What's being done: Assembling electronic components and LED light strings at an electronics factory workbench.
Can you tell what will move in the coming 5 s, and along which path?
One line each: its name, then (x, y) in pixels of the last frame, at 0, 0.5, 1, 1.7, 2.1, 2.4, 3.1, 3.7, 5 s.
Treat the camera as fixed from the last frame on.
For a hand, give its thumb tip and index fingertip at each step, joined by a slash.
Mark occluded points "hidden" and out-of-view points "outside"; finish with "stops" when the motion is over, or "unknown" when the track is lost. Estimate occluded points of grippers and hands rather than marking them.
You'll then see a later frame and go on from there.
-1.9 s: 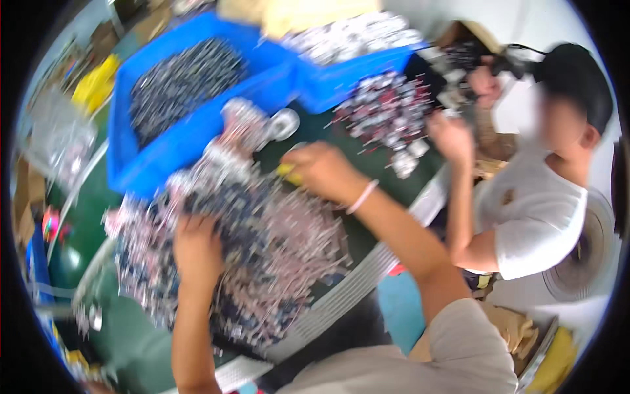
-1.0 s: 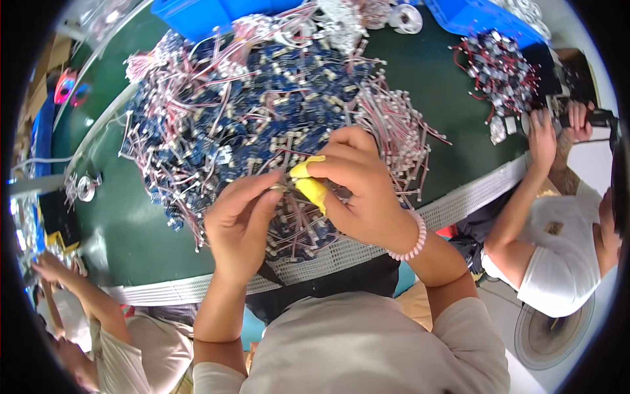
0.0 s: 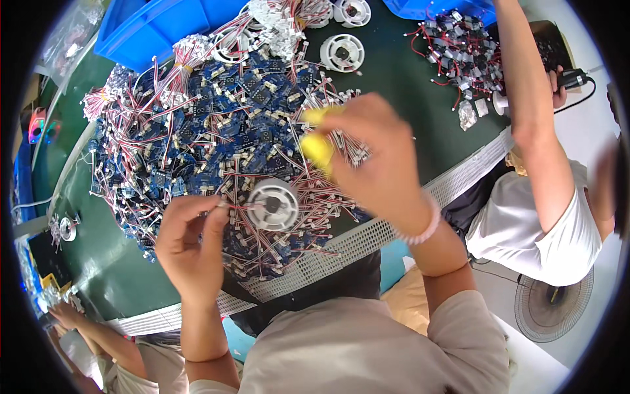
white round plastic housing: (273, 205) (256, 198) (255, 186) (252, 204) (254, 205) (137, 251) (79, 240) stops
white round plastic housing: (342, 53) (342, 53) (342, 53) (342, 53) (342, 53) (342, 53) (340, 61) (341, 150) hidden
small blue circuit board: (220, 203) (213, 209) (222, 208) (226, 239) (230, 238) (92, 263) hidden hidden hidden
red and white connector wire: hidden hidden (241, 207) (241, 241) (244, 241) hidden hidden hidden hidden
left hand: (222, 211)/(216, 201) (210, 211)/(205, 196) (225, 217)/(212, 195) (232, 243)/(222, 232) (236, 244)/(225, 230) (99, 262)/(93, 253) (242, 153)/(240, 132) (185, 178)/(192, 163) (244, 217)/(245, 205)
right hand: (307, 164)/(306, 143) (296, 143)/(289, 135) (263, 217)/(250, 207) (263, 241)/(250, 237) (265, 245)/(253, 240) (367, 90)/(383, 56) (348, 67)/(350, 53) (348, 133)/(338, 113) (277, 231)/(258, 213)

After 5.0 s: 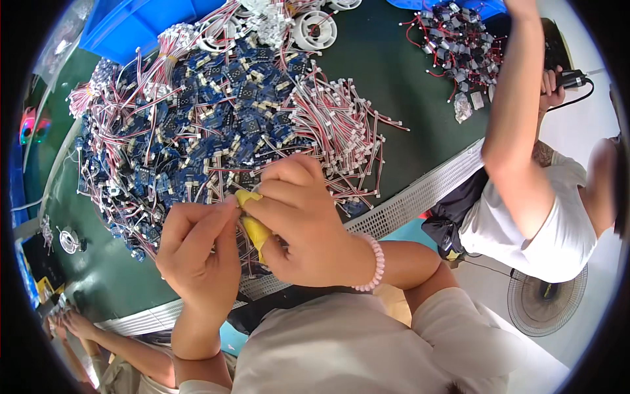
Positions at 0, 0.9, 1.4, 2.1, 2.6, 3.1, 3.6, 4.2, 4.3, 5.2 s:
white round plastic housing: hidden (260, 191) (254, 188) hidden hidden (259, 270) (134, 266) (83, 262) stops
white round plastic housing: (315, 31) (315, 31) (315, 31) (315, 31) (315, 31) (315, 31) (315, 31) (321, 79) (314, 121) hidden
small blue circuit board: hidden (204, 200) (200, 205) (233, 199) (229, 203) (147, 256) (90, 299) hidden hidden hidden
red and white connector wire: hidden hidden (291, 88) (254, 215) hidden hidden hidden hidden hidden hidden
left hand: (232, 213)/(233, 201) (207, 208)/(198, 193) (200, 209)/(195, 194) (230, 211)/(220, 195) (217, 205)/(210, 189) (217, 246)/(216, 234) (98, 289)/(93, 280) (189, 149)/(184, 126) (213, 123)/(207, 103) (235, 191)/(237, 172)
right hand: (266, 228)/(246, 209) (330, 113)/(338, 92) (323, 84)/(317, 67) (260, 211)/(251, 199) (238, 209)/(248, 208) (247, 265)/(250, 260) (315, 72)/(324, 54) (352, 81)/(353, 58) (346, 110)/(346, 86) (272, 188)/(262, 175)

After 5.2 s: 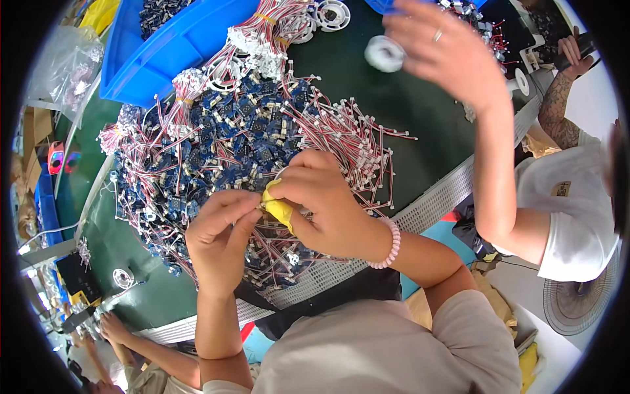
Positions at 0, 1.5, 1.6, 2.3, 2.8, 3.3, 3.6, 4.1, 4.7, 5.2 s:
white round plastic housing: hidden (246, 229) (252, 232) (262, 219) (253, 229) (225, 246) (199, 273) (133, 257) (117, 263) (95, 271)
white round plastic housing: (385, 54) (385, 54) (385, 54) (385, 54) (385, 54) (385, 54) (385, 54) (385, 54) (385, 54) (359, 194)
small blue circuit board: (260, 206) (244, 236) (261, 234) (256, 230) (262, 230) (279, 235) (270, 270) (119, 272) hidden hidden
red and white connector wire: hidden hidden hidden (271, 228) (280, 238) (293, 233) (284, 266) (123, 245) hidden hidden
left hand: (255, 214)/(254, 198) (242, 242)/(239, 226) (254, 230)/(254, 216) (262, 240)/(249, 217) (268, 240)/(257, 219) (280, 243)/(275, 227) (276, 281)/(266, 264) (120, 280)/(113, 275) (210, 202)/(199, 182) (244, 157)/(238, 147)
right hand: (286, 210)/(275, 199) (294, 166)/(290, 155) (284, 212)/(277, 200) (293, 236)/(284, 226) (292, 227)/(285, 220) (302, 235)/(304, 228) (289, 275)/(290, 258) (379, 113)/(379, 93) (342, 40)/(341, 27) (365, 187)/(363, 175)

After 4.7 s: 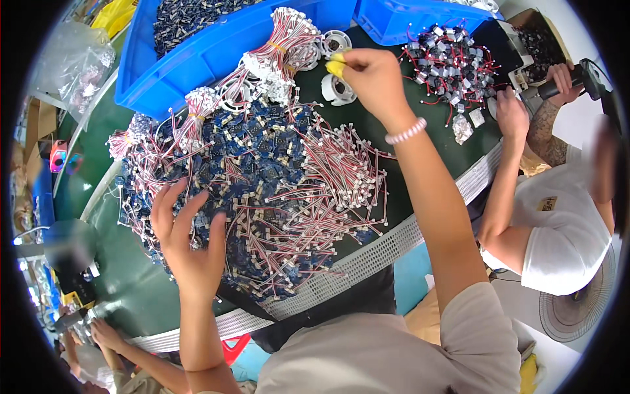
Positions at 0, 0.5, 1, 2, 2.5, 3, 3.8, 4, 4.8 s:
white round plastic housing: (116, 270) (96, 274) (96, 274) (96, 274) (96, 274) (96, 274) (96, 274) (96, 274) hidden
white round plastic housing: (339, 89) (352, 209) (323, 244) hidden hidden hidden (306, 238) (273, 231) (278, 219)
small blue circuit board: hidden hidden (236, 169) (245, 243) (276, 239) (272, 243) (279, 242) (246, 241) (249, 230)
left hand: (212, 216)/(203, 196) (245, 175)/(240, 164) (239, 177)/(234, 156) (249, 251)/(245, 229) (273, 243)/(276, 230) (271, 249)/(268, 239) (270, 248)/(269, 239) (241, 244)/(238, 235) (251, 239)/(245, 222)
right hand: (338, 66)/(338, 54) (359, 202)/(357, 191) (322, 247)/(321, 232) (298, 243)/(290, 229) (302, 243)/(296, 231) (295, 251)/(293, 235) (342, 212)/(343, 195) (367, 163)/(374, 153) (283, 247)/(274, 234)

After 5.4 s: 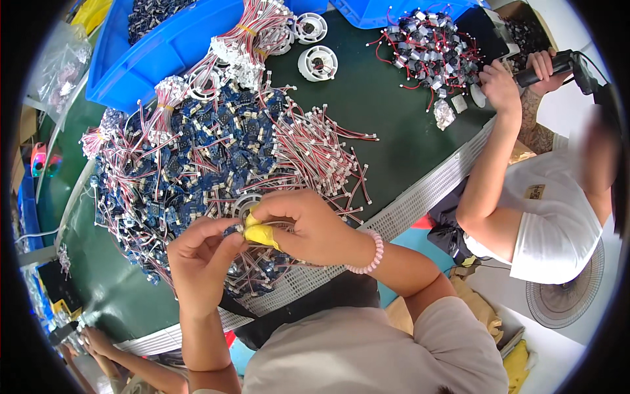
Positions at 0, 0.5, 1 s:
white round plastic housing: (249, 209) (233, 234) (128, 286)
small blue circuit board: (233, 230) (219, 267) (105, 306)
red and white connector wire: (244, 231) (229, 269) (111, 273)
left hand: (238, 239)/(235, 223) (234, 274)/(225, 262) (107, 312)/(101, 301)
right hand: (261, 234)/(254, 228) (246, 275)/(244, 267) (355, 90)/(349, 73)

